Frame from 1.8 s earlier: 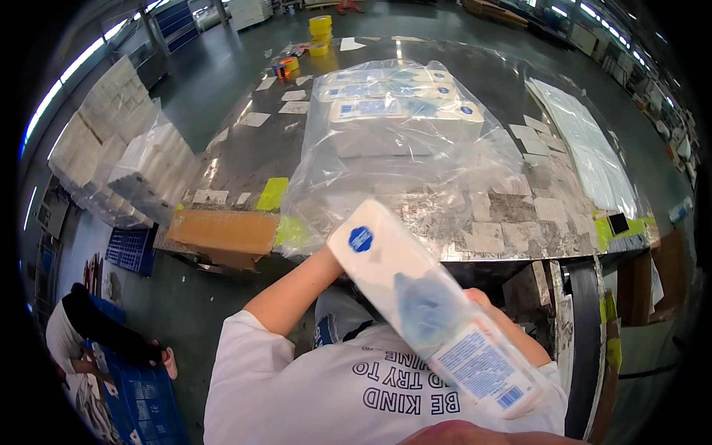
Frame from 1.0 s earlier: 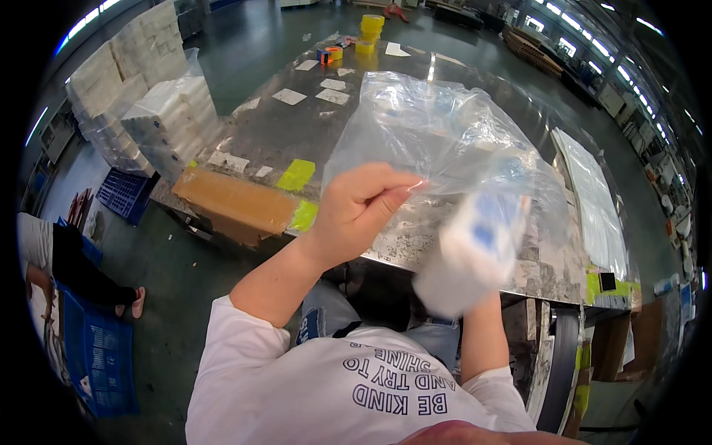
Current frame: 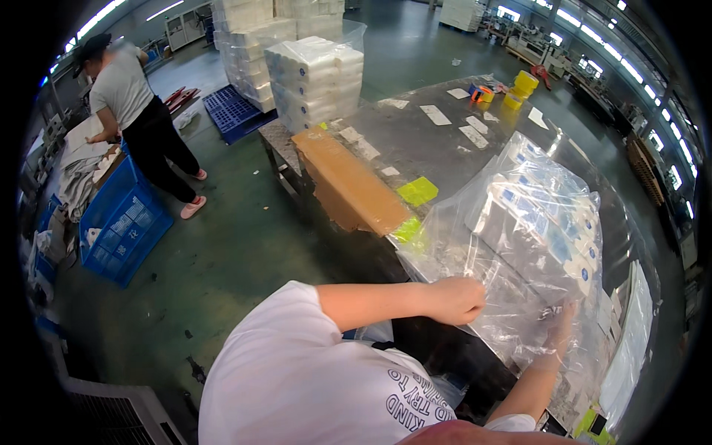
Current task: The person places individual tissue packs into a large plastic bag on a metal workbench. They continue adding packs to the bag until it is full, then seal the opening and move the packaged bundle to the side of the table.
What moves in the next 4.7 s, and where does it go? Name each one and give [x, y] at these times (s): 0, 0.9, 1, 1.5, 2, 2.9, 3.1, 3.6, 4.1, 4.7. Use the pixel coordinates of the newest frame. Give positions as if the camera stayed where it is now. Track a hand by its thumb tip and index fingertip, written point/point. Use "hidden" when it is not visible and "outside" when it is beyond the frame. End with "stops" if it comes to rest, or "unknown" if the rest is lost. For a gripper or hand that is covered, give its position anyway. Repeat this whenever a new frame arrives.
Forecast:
white and blue tissue pack: hidden hidden hidden hidden outside [594, 394] [588, 387] [585, 362] [585, 359] [549, 380]
left hand: [471, 313]/[463, 311] [485, 259]/[484, 254] [485, 259]/[485, 254] [483, 257]/[482, 253] [478, 256]/[477, 252] [475, 253]/[474, 247] stops
right hand: [565, 300]/[562, 295] [527, 332]/[535, 323] [527, 333]/[535, 324] [526, 332]/[532, 324] [522, 331]/[528, 325] [584, 407]/[588, 404] [582, 423]/[580, 430] [567, 385]/[560, 389] [534, 387]/[533, 390] [506, 427]/[503, 420]

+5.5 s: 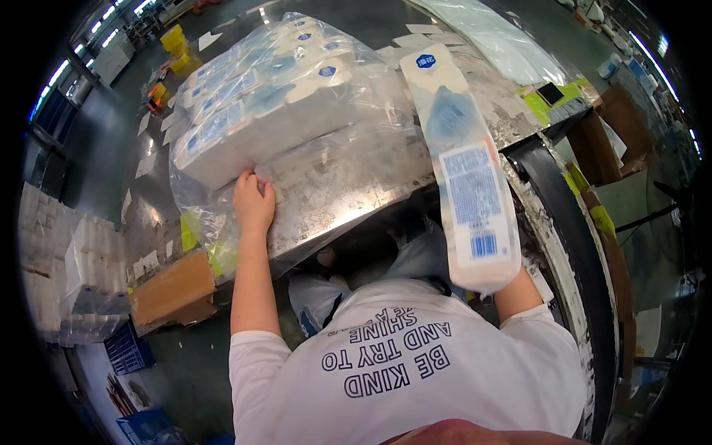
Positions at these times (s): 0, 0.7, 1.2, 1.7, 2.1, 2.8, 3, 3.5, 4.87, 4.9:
white and blue tissue pack: [462, 167] [365, 242] [290, 159] [293, 148] stops
large clear plastic bag: [284, 125] [272, 98] [264, 118] [275, 132] [289, 119] stops
left hand: [270, 185]/[263, 184] [225, 184]/[222, 180] [305, 251]/[303, 250] [322, 279]/[321, 276] [306, 193]/[303, 193] stops
right hand: [505, 189]/[465, 176] [417, 222]/[384, 224] [339, 170]/[319, 179] [319, 174]/[314, 183] [355, 157]/[356, 153] [371, 166]/[366, 164] stops

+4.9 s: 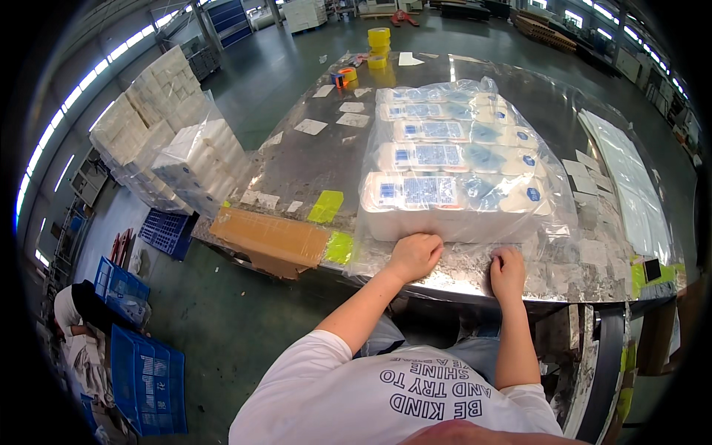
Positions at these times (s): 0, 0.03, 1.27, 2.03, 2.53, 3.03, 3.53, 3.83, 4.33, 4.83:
white and blue tissue pack: hidden hidden hidden [611, 405] [611, 405] [611, 405] [612, 246] [596, 226] [595, 221] [553, 282]
right hand: [498, 259]/[496, 256] [498, 259]/[496, 256] [498, 259]/[496, 256] [497, 259]/[496, 256] [497, 259]/[495, 256] [510, 279]/[507, 273] [624, 280]/[629, 284] [585, 257]/[588, 263] [567, 264]/[563, 269] [548, 341]/[525, 348]

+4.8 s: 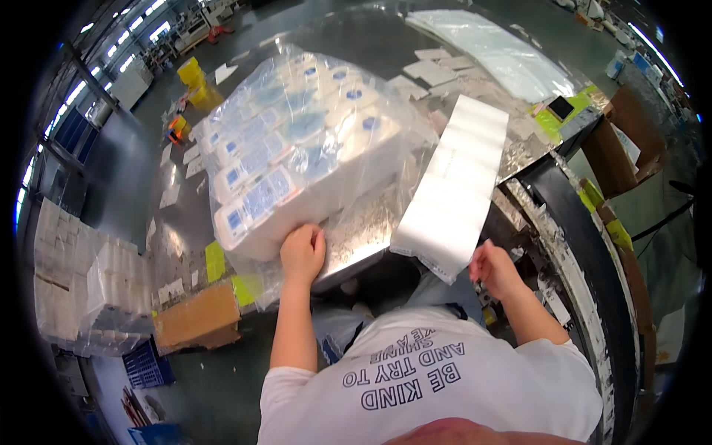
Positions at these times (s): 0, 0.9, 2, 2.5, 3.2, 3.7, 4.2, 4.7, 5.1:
white and blue tissue pack: [454, 187] [448, 218] [288, 248] [220, 399] [195, 385] [181, 333] [204, 341] [289, 396] [310, 414]
left hand: [320, 237]/[318, 235] [415, 284]/[406, 255] [351, 342]/[306, 288] [236, 421]/[227, 409] [215, 407]/[201, 395] [212, 326]/[197, 322] [245, 344]/[231, 330] [301, 408]/[302, 391] [305, 428]/[299, 416]
right hand: [488, 242]/[469, 261] [461, 258]/[467, 223] [371, 303]/[348, 223] [270, 261]/[256, 258] [284, 257]/[263, 250] [343, 195]/[327, 185] [345, 204]/[333, 193] [348, 196]/[334, 186] [348, 196]/[335, 187]

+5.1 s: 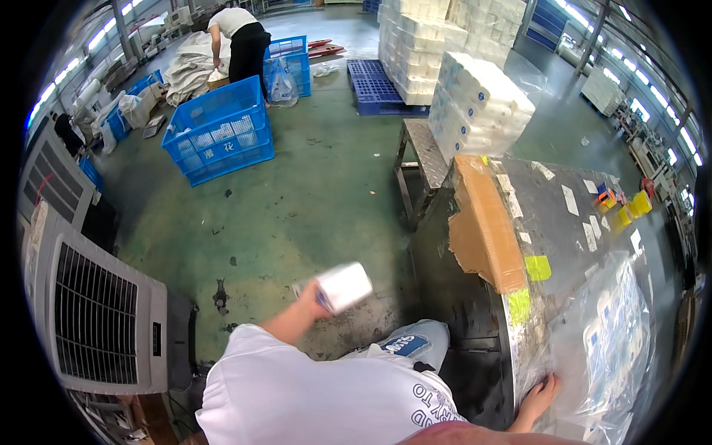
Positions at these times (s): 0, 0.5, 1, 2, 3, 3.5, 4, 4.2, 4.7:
white and blue tissue pack: [338, 288] [203, 70] hidden hidden hidden hidden hidden hidden hidden
large clear plastic bag: [595, 345] [595, 345] [595, 345] [605, 377] [600, 373] [605, 378] [605, 373] [605, 374] [623, 392]
left hand: [324, 278]/[339, 276] [334, 118]/[338, 125] [499, 373]/[515, 365] [547, 358]/[545, 358] [539, 353]/[538, 354] [540, 358]/[539, 361] [537, 355]/[537, 357] [537, 356]/[537, 359] [570, 371]/[576, 367]
right hand: [543, 387]/[552, 377] [542, 385]/[552, 374] [523, 410]/[535, 400] outside/[538, 440] [525, 429]/[535, 421] unknown

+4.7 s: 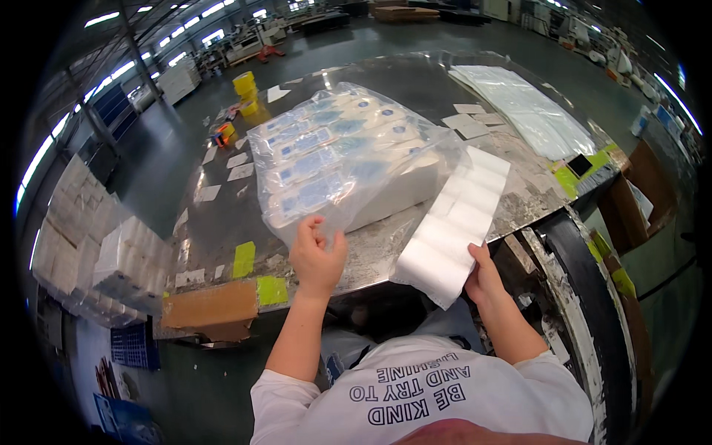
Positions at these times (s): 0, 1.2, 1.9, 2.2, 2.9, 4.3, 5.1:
white and blue tissue pack: [456, 226] [394, 177] [322, 109] [319, 116] stops
large clear plastic bag: [347, 159] [313, 155] [330, 148] [337, 144] stops
left hand: [330, 234]/[325, 227] [288, 194]/[295, 189] [363, 231]/[364, 225] [350, 211]/[349, 209] [315, 170]/[314, 175] [318, 175]/[317, 171] [320, 176]/[319, 172]
right hand: [471, 246]/[469, 232] [405, 183]/[378, 179] [305, 178]/[303, 150] [318, 192]/[315, 175] [397, 213]/[387, 183] unknown

